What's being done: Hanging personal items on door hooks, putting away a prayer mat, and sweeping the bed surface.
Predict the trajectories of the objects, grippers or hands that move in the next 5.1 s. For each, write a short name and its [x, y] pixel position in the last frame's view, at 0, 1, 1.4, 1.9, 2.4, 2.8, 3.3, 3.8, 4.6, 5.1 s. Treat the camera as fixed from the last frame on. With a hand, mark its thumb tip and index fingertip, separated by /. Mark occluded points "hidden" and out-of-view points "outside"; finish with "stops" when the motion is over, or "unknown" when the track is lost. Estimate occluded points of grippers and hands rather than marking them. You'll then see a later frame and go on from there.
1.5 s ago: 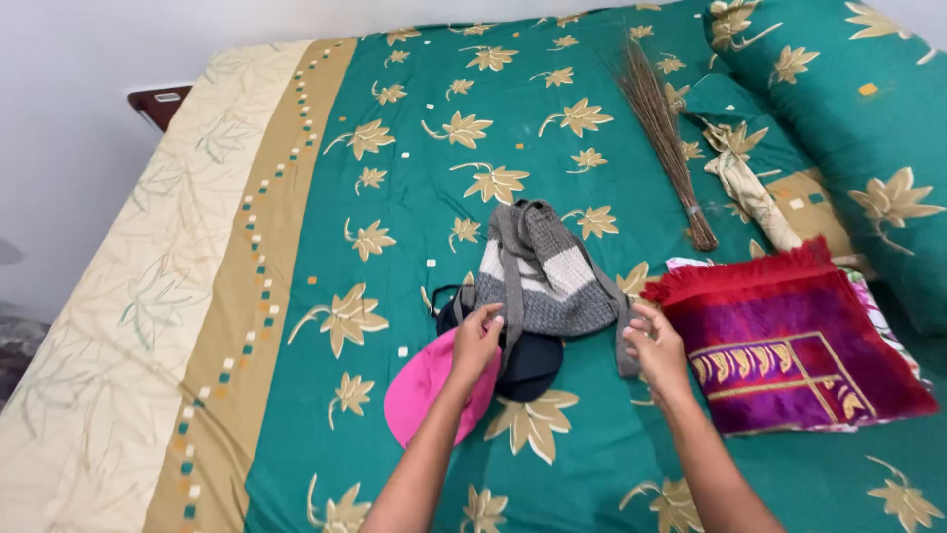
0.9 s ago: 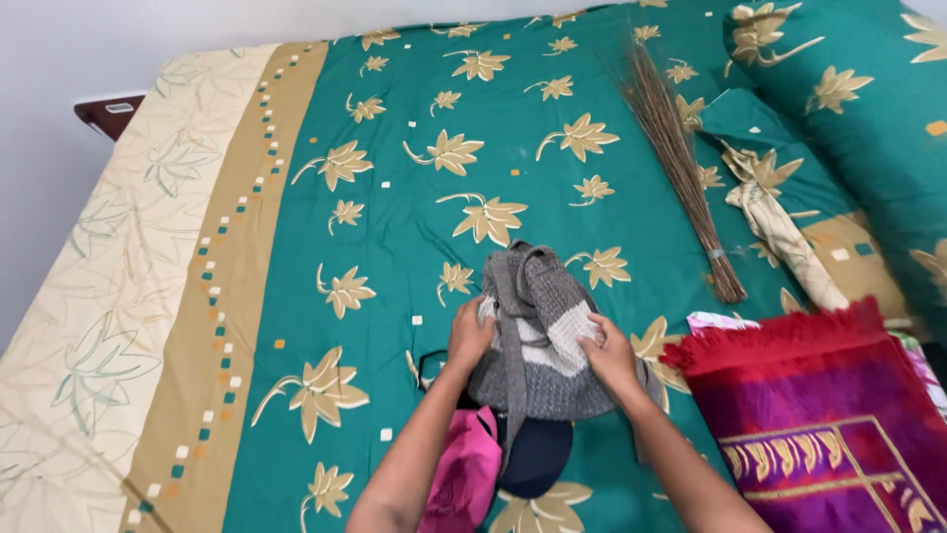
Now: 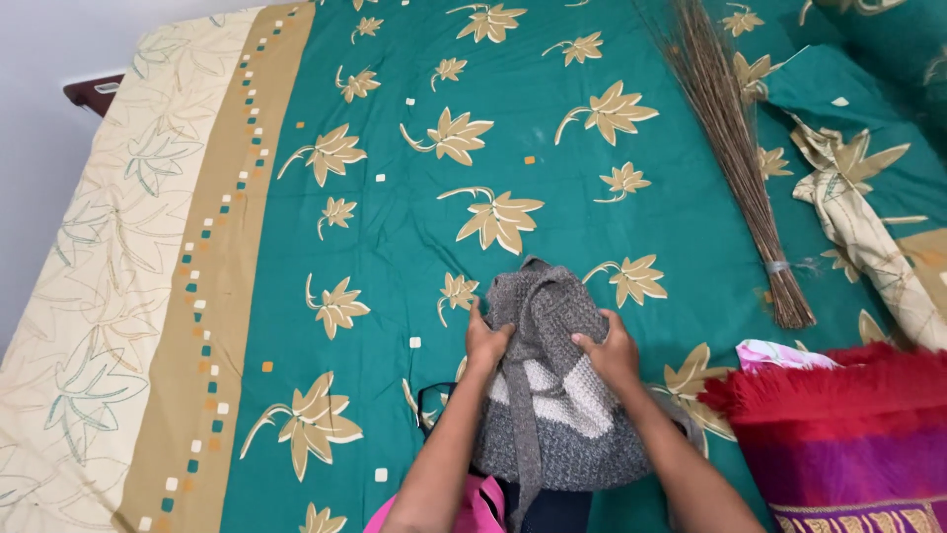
gray and cream knitted backpack: [553, 382] [598, 508] outside outside outside outside outside hidden hidden hidden
left hand: [513, 325]/[472, 296] [550, 473]/[523, 409] outside/[565, 481] outside/[585, 521] outside outside outside unknown
right hand: [572, 337]/[603, 311] [667, 489]/[707, 423] outside/[799, 515] outside outside outside unknown

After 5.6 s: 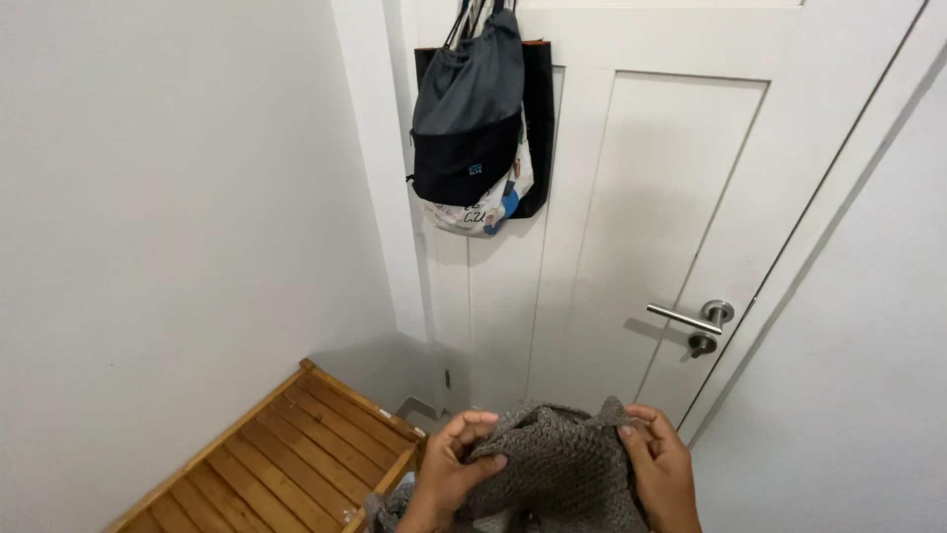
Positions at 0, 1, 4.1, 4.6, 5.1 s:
gray and cream knitted backpack: [547, 477] [556, 270] [569, 113] [581, 110] [572, 104]
left hand: [505, 463]/[494, 420] [508, 231]/[498, 202] [536, 49]/[509, 17] [560, 110]/[547, 74] [538, 199]/[529, 173]
right hand: [625, 428]/[622, 413] [625, 185]/[622, 180] outside [596, 66]/[606, 27] [562, 175]/[570, 139]

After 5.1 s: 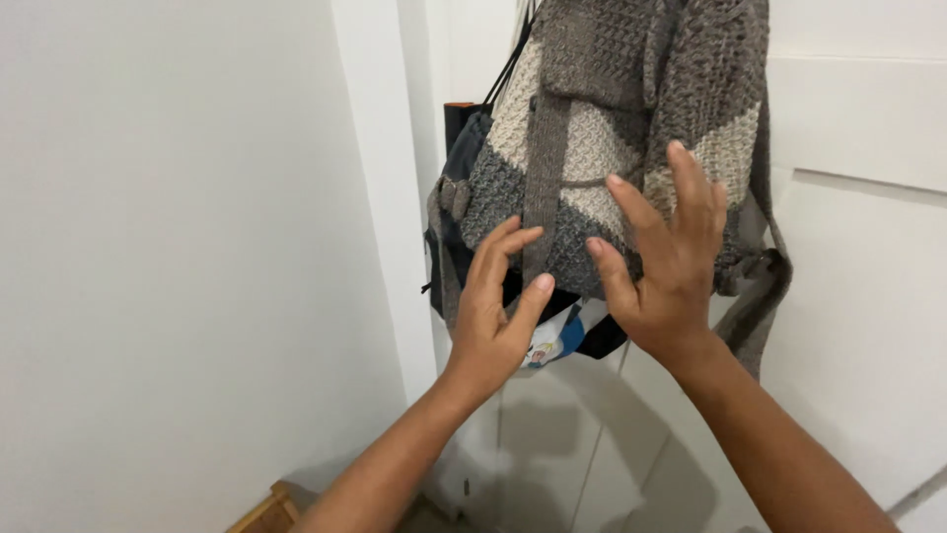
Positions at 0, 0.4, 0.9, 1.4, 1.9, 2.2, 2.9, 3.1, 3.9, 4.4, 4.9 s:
left hand: [546, 279]/[537, 232] [503, 330]/[488, 294] [362, 475]/[348, 445] outside unknown
right hand: [591, 241]/[612, 185] [550, 308]/[561, 265] [422, 436]/[421, 392] outside unknown

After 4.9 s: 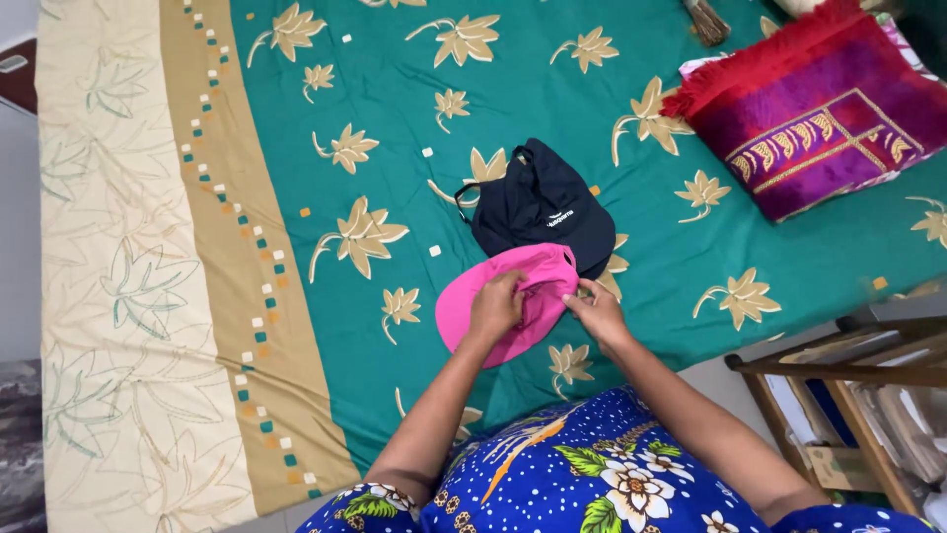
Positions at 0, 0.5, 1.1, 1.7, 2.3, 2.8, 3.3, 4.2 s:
pink Adidas cap: [509, 302] [527, 279] [553, 262] [580, 274] [565, 302] [590, 304] [586, 289] [635, 312]
left hand: [522, 292]/[523, 278] [534, 278]/[532, 264] [529, 250]/[503, 215] [558, 281]/[561, 253] [543, 254]/[561, 263] [566, 275]/[568, 244] [561, 252]/[557, 222] [601, 259]/[595, 234]
right hand: [563, 297]/[574, 280] [564, 269]/[567, 252] [581, 251]/[579, 236] [636, 233]/[629, 217] [617, 275]/[608, 274] [623, 286]/[609, 284] [634, 290]/[639, 261] [694, 338]/[702, 331]

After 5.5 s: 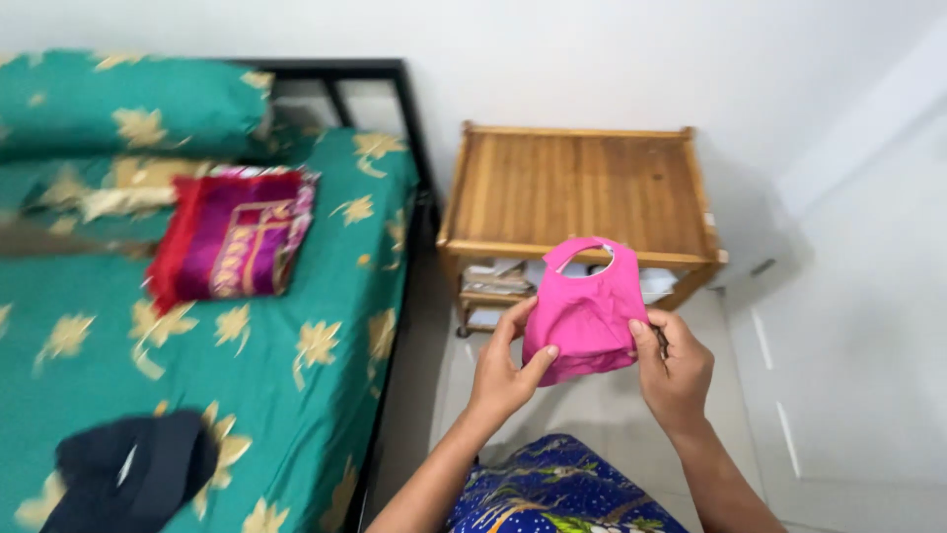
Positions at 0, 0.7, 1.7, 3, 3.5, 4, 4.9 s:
pink Adidas cap: [586, 311] [877, 300] outside hidden hidden hidden hidden
left hand: [554, 348]/[532, 299] [780, 338]/[779, 283] outside unknown
right hand: [634, 321]/[637, 317] outside outside unknown

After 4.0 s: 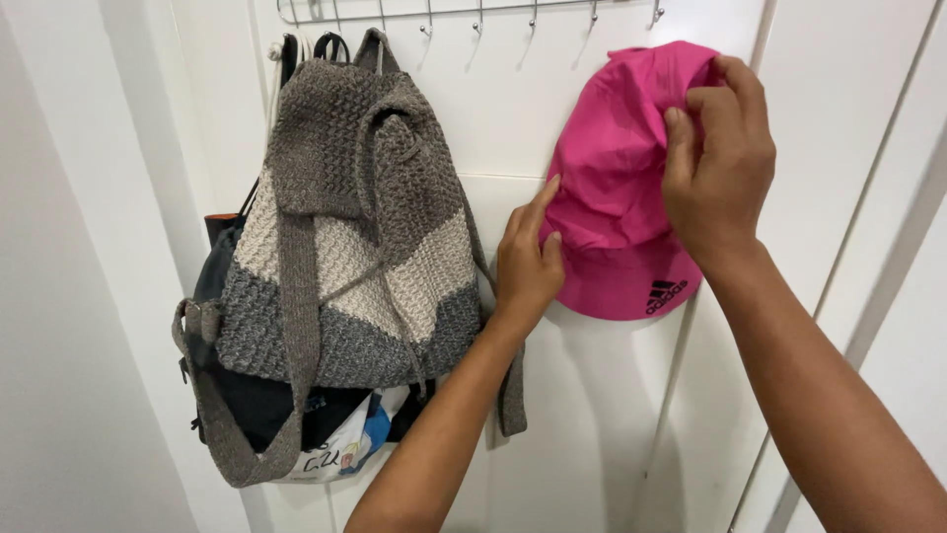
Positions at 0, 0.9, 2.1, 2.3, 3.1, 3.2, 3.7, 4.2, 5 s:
pink Adidas cap: [629, 184] [625, 180] [638, 201] [638, 201] hidden hidden hidden hidden hidden
left hand: [557, 236]/[554, 176] [558, 245]/[544, 184] [560, 397]/[539, 347] [544, 417]/[522, 370] outside outside unknown
right hand: [683, 114]/[686, 116] [666, 134]/[685, 122] [622, 354]/[644, 314] [597, 376]/[611, 338] outside outside unknown

